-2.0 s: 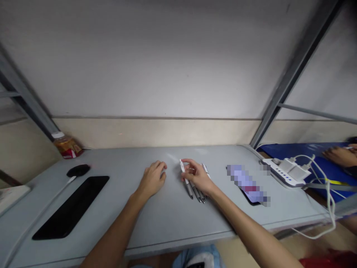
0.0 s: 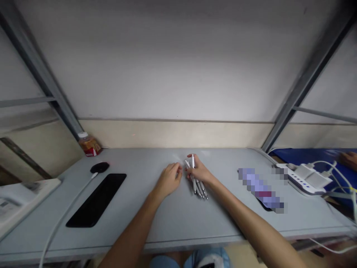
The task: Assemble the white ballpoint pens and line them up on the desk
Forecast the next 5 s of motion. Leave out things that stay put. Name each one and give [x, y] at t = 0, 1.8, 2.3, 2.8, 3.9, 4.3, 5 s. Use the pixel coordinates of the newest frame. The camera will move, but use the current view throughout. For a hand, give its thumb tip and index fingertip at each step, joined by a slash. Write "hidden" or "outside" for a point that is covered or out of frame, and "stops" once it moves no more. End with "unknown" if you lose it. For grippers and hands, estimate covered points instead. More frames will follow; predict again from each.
bunch of white and grey pens: [196, 181] [192, 157] [191, 160] [189, 162] [165, 180] [163, 185] [164, 184]
white ballpoint pen with grey grip: hidden hidden hidden hidden [197, 170] [193, 179] [194, 182]
right hand: [188, 171]/[187, 159] [180, 177]/[190, 157] [179, 175]/[186, 155] [177, 177]/[185, 157] [195, 154]/[192, 158] [185, 164]/[184, 170] [183, 168]/[182, 173]

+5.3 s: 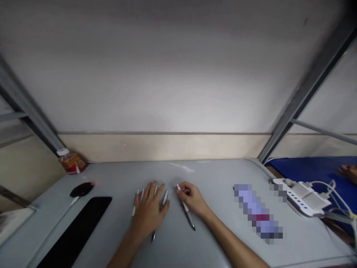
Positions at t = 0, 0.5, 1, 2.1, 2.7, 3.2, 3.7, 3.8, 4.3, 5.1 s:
white ballpoint pen with grey grip: [186, 207] [190, 190] [180, 188] [184, 192] [184, 194] [184, 194] [191, 186] [191, 183] [188, 186] [184, 192]
left hand: [164, 199]/[163, 186] [187, 195]/[187, 190] [179, 190]/[181, 192] [183, 195]/[184, 193] [181, 194]/[184, 199] [184, 195]/[186, 196] [182, 191]/[188, 188] [181, 189]/[186, 187] [180, 190]/[185, 189] [183, 193]/[185, 193]
right hand: [177, 191]/[179, 193] [190, 176]/[196, 183] [192, 183]/[195, 196] [191, 193]/[187, 193] [189, 196]/[186, 194] [190, 193]/[186, 193] [197, 186]/[193, 185] [199, 181]/[196, 180] [195, 188]/[191, 186] [189, 193]/[185, 191]

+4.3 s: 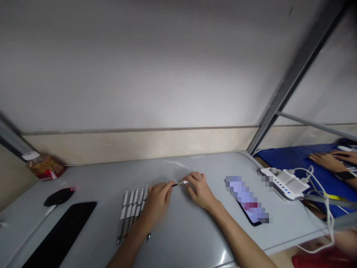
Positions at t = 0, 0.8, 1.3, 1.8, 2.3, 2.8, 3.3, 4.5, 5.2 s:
white ballpoint pen with grey grip: [180, 183] [176, 189] [176, 189] [176, 190] [175, 190] [171, 188] [171, 189] [199, 185] [199, 196]
left hand: [172, 188]/[177, 187] [175, 191]/[177, 190] [174, 191]/[177, 191] [173, 191]/[177, 191] [172, 191]/[176, 192] [170, 189]/[172, 195] [165, 190]/[169, 196] [151, 197]/[154, 194] [162, 195]/[161, 192]
right hand: [187, 185]/[183, 183] [181, 190]/[177, 189] [182, 191]/[178, 189] [180, 195]/[177, 189] [181, 192]/[180, 190] [184, 187]/[184, 191] [184, 188]/[185, 196] [200, 169]/[197, 165] [193, 179]/[191, 179]

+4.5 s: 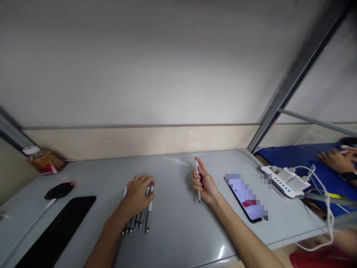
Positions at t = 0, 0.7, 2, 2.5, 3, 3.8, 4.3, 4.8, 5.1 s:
white ballpoint pen with grey grip: [198, 181] [198, 192] [205, 191] stops
white ballpoint pen with grey grip: [150, 208] [156, 206] [169, 189] [164, 182] [165, 187] [173, 190] [175, 189] stops
left hand: [150, 192]/[153, 189] [161, 191]/[160, 188] [169, 192]/[171, 186] [162, 185]/[165, 184] [160, 186]/[162, 193] [172, 192]/[172, 194] [172, 190]/[172, 195] [173, 189]/[172, 191] [172, 189]/[173, 195]
right hand: [199, 165]/[196, 162] [191, 175]/[190, 175] [180, 182]/[178, 184] [180, 183]/[179, 193] [182, 185]/[181, 191] [177, 193]/[176, 193] [179, 191]/[176, 190] [180, 188]/[175, 188] [184, 186]/[177, 186]

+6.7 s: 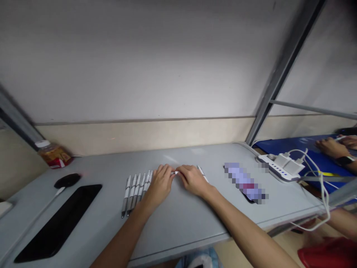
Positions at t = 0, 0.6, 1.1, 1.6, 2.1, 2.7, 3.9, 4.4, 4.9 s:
bunch of white and grey pens: [135, 192] [135, 192] [135, 192] [135, 192] [135, 192] [135, 192] [135, 192] [140, 191] [142, 191]
white ballpoint pen with grey grip: [175, 173] [178, 173] [178, 174] [176, 174] [177, 175] [182, 169] [220, 177] [205, 185] [207, 188]
left hand: [175, 175]/[176, 175] [174, 174]/[174, 170] [174, 175]/[176, 176] [174, 175]/[175, 178] [169, 174]/[171, 179] [174, 173]/[176, 174] [153, 171]/[147, 173] [157, 171]/[151, 171] [156, 176]/[155, 176]
right hand: [180, 174]/[176, 174] [181, 174]/[178, 171] [178, 175]/[176, 174] [179, 175]/[177, 176] [180, 172]/[179, 177] [184, 166]/[184, 165] [198, 152]/[199, 152] [190, 163]/[189, 163] [198, 173]/[194, 165]

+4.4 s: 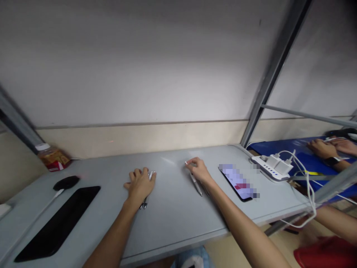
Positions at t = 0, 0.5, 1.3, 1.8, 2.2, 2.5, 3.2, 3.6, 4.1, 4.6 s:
white ballpoint pen with grey grip: [194, 179] [198, 184] [202, 186] [202, 186] [202, 186] [202, 186] [202, 186] [202, 186] hidden hidden
white ballpoint pen with grey grip: hidden hidden [150, 190] [150, 188] [160, 177] [171, 179] [169, 171] [168, 172] stops
left hand: [154, 172]/[149, 173] [154, 178]/[153, 178] [155, 178]/[152, 178] [157, 177]/[153, 180] [162, 169]/[163, 173] [174, 174]/[175, 177] [169, 174]/[171, 174] [164, 173]/[165, 178] [166, 172]/[167, 178] [169, 175]/[170, 178]
right hand: [186, 165]/[186, 165] [194, 174]/[191, 167] [195, 172]/[193, 172] [197, 173]/[194, 173] [189, 164]/[188, 162] [178, 172]/[180, 177] [183, 164]/[186, 176] [181, 166]/[185, 179] [180, 168]/[180, 176] [181, 174]/[178, 171]

